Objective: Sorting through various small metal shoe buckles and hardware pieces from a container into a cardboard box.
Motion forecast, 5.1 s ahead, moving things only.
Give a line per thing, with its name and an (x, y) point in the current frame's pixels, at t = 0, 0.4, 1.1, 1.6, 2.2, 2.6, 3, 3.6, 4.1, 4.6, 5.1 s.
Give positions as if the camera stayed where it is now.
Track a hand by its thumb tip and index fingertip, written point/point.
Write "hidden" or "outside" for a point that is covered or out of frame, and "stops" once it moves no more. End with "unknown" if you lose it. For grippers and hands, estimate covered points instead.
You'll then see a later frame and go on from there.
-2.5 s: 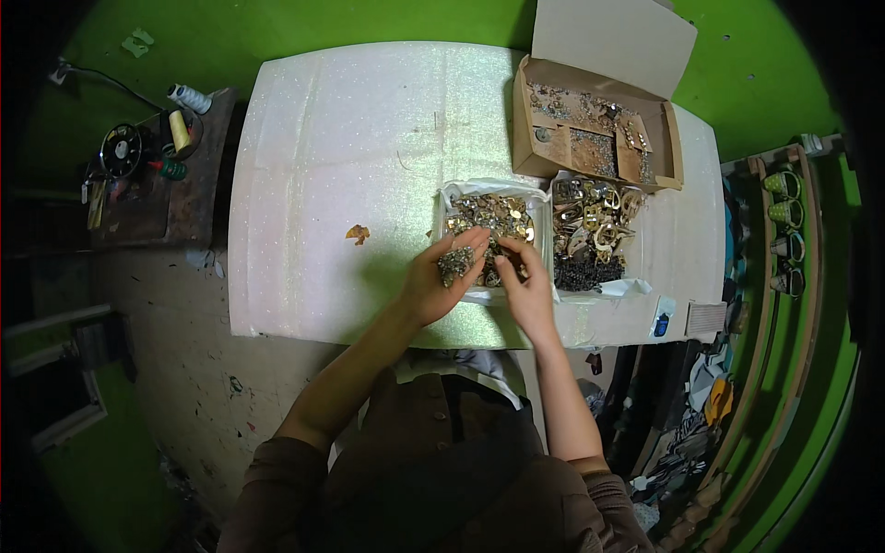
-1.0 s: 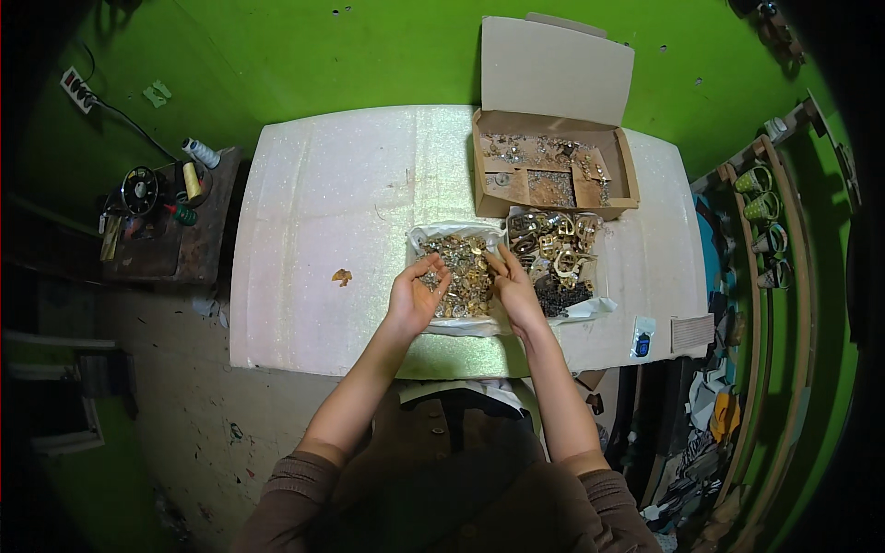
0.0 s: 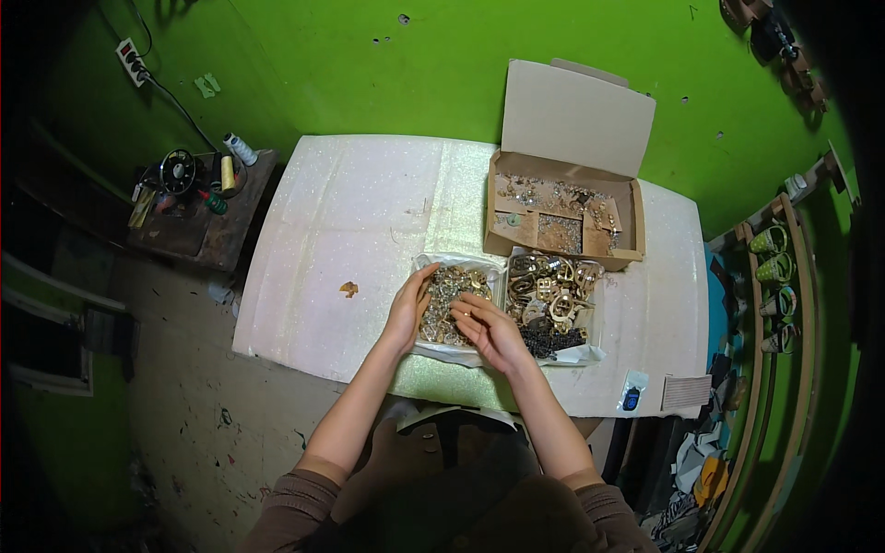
left hand: (416, 271)/(433, 263) (433, 312)/(439, 300) (410, 342)/(410, 341) (422, 285)/(420, 264) (421, 262)/(421, 258) (427, 264)/(430, 254) (411, 311)/(404, 292) (411, 329)/(403, 323) (405, 349)/(412, 337) (410, 337)/(412, 338) (417, 331)/(421, 330)
right hand: (475, 309)/(464, 295) (479, 328)/(473, 307) (467, 365)/(466, 359) (483, 309)/(482, 286) (479, 274)/(477, 270) (484, 273)/(484, 259) (487, 336)/(494, 323) (491, 351)/(497, 338) (493, 364)/(499, 354) (493, 362)/(493, 353) (491, 359)/(492, 344)

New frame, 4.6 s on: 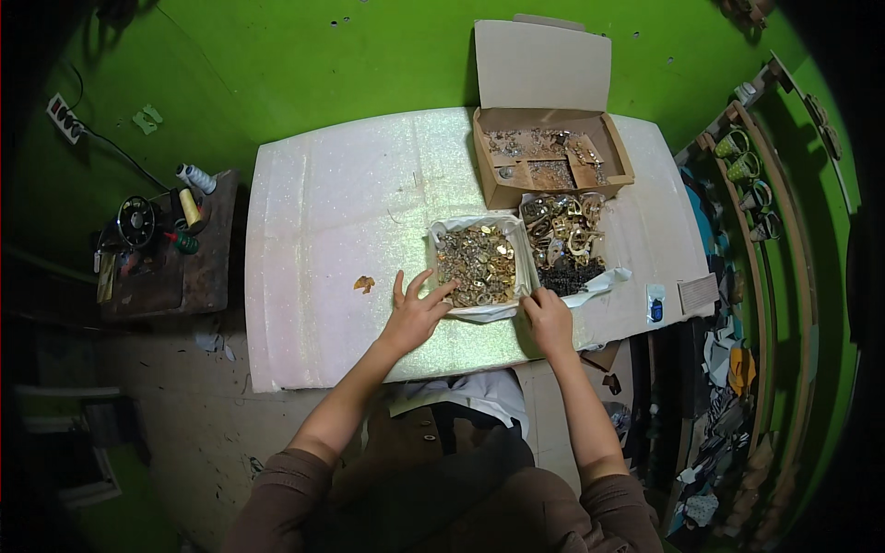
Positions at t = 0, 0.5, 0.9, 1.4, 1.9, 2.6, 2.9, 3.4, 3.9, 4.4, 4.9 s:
white plastic tub of small metal hardware: (477, 265) (478, 258) (480, 245) stops
handful of mixed silver and gold hardware: hidden hidden hidden hidden (551, 153) (558, 139) (541, 138) (511, 150) (507, 163) (507, 171) (540, 166)
dark rectangular buckle: hidden hidden hidden hidden hidden (567, 132) (549, 121) (508, 154) (503, 167) (503, 175) (486, 207)
left hand: (441, 313)/(443, 313) (447, 304)/(450, 303) (500, 280)/(502, 257) (561, 188)/(559, 174) (540, 161)/(535, 153) (519, 134)/(530, 142) (517, 129)/(537, 128) (495, 141)/(505, 134) (492, 155)/(503, 149) (491, 163)/(502, 156) (528, 150)/(541, 144)
right hand: (530, 311)/(527, 302) (528, 309)/(525, 293) (538, 285)/(535, 276) (597, 207)/(594, 198) (567, 166)/(547, 149) (567, 142)/(560, 137) (564, 127)/(549, 125) (566, 176)/(550, 172) (571, 209)/(558, 211) (552, 192)/(543, 188) (563, 148)/(551, 146)

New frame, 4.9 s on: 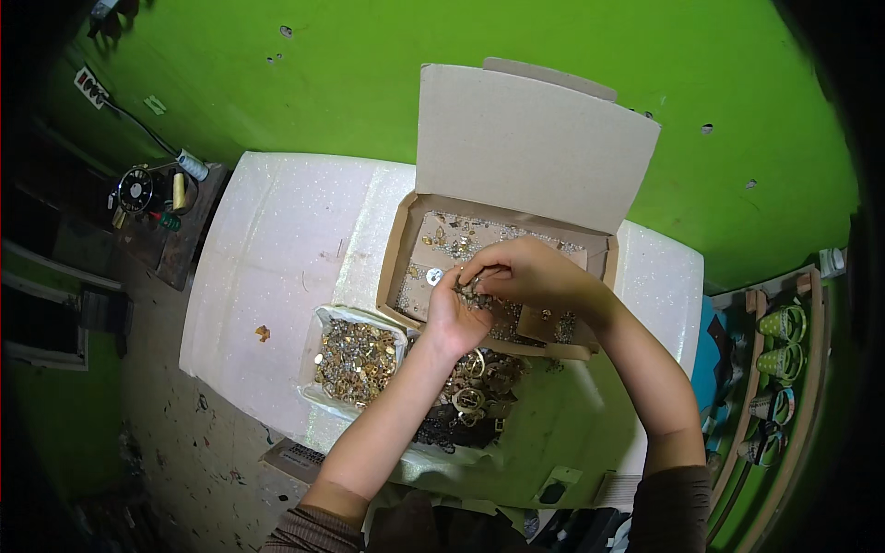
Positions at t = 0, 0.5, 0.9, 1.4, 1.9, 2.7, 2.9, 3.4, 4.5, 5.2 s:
handful of mixed silver and gold hardware: (469, 292) (387, 339) (336, 364) (332, 358) (336, 373) (313, 348) (304, 350) (321, 353) (295, 372) (320, 371)
dark rectangular buckle: (382, 316) (347, 347) (323, 368) (319, 366) (316, 382) (330, 390) (336, 387) (339, 392) (339, 392) hidden
left hand: (463, 265)/(486, 262) (373, 315)/(387, 309) (323, 345)/(340, 334) (334, 348)/(353, 346) (332, 347)/(347, 345) (305, 328)/(318, 323) (295, 328)/(309, 321) (310, 332)/(323, 323) (283, 352)/(295, 340) (311, 348)/(333, 340)
right hand: (486, 291)/(471, 283) (479, 355)/(463, 343) (348, 390)/(349, 373) (321, 376)/(331, 360) (338, 380)/(342, 377) (350, 383)/(354, 380) (356, 379)/(358, 370) (355, 378)/(355, 369) (357, 398)/(363, 394) (332, 385)/(338, 378)

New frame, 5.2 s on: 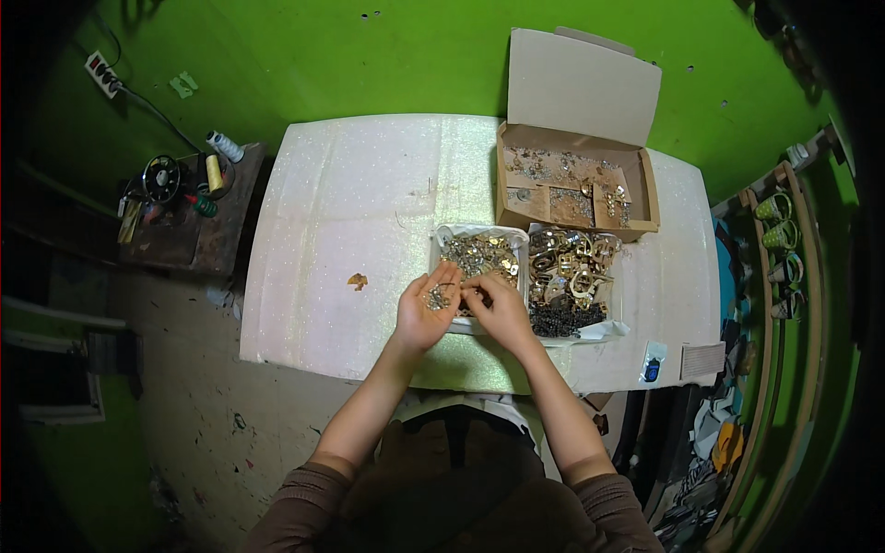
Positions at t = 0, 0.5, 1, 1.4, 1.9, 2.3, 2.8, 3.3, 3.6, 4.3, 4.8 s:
handful of mixed silver and gold hardware: (437, 297) (444, 296) (459, 299) (479, 297) (474, 302) (507, 311) (502, 315) (448, 301) (456, 281) hidden hidden
left hand: (426, 275)/(446, 263) (439, 271)/(466, 262) (454, 275)/(479, 267) (469, 273)/(488, 262) (463, 284)/(477, 265) (495, 288)/(510, 273) (491, 290)/(514, 276) (436, 279)/(461, 269) (442, 259)/(470, 254) (459, 244)/(488, 245) (479, 320)/(489, 290)
right hand: (468, 295)/(469, 289) (469, 289)/(474, 278) (484, 278)/(485, 273) (593, 278)/(595, 276) (577, 331)/(577, 325) (576, 324)/(576, 316) (519, 324)/(518, 310) (481, 299)/(478, 291) (511, 278)/(506, 263) (512, 294)/(502, 282) (489, 329)/(491, 311)

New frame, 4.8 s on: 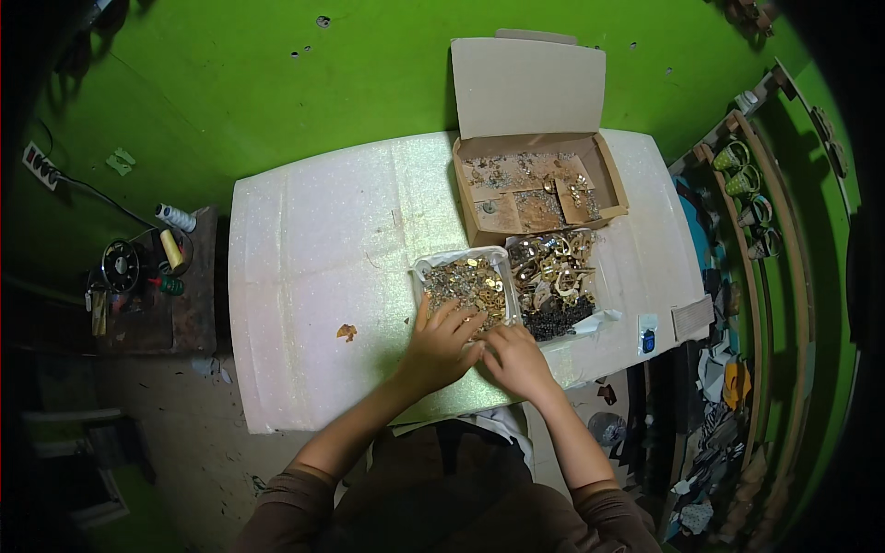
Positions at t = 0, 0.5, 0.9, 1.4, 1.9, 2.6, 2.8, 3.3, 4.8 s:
left hand: (479, 346)/(481, 315) (442, 350)/(445, 343) (431, 352)/(441, 343) (438, 360)/(444, 352) (436, 352)/(434, 334) (428, 344)/(425, 330) (432, 344)/(430, 329) (438, 360)/(443, 350) (421, 266)/(417, 273)
right hand: (489, 350)/(486, 333) (495, 352)/(485, 341) (492, 350)/(481, 339) (493, 353)/(485, 349) (461, 347)/(461, 339) (463, 311)/(463, 307) (452, 291)/(453, 282) (493, 360)/(484, 347) (489, 270)/(475, 260)

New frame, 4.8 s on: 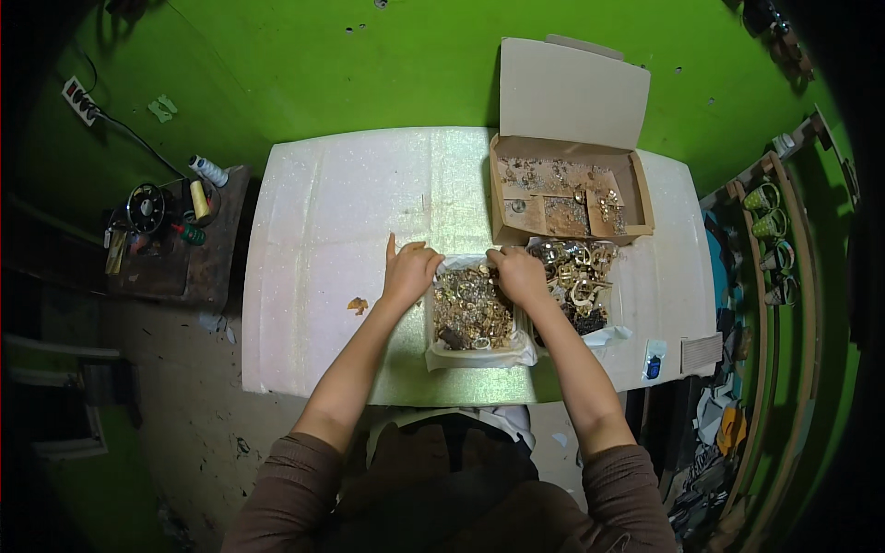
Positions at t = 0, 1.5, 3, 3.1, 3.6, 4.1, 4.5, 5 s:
white plastic tub of small metal hardware: (474, 307) (437, 312) (431, 311) (431, 311) (431, 311) (431, 311) (432, 312) (477, 298)
left hand: (441, 257)/(436, 264) (414, 281)/(406, 258) (427, 245)/(430, 233) (424, 247)/(427, 234) (407, 263)/(413, 250) (393, 293)/(390, 273) (391, 314)/(386, 321) (435, 302)/(426, 319)
right hand: (507, 272)/(494, 260) (500, 274)/(500, 266) (464, 218)/(470, 207) (473, 217)/(478, 205) (478, 209)/(479, 196) (453, 276)/(452, 272) (470, 340)/(470, 331) (534, 320)/(533, 304)

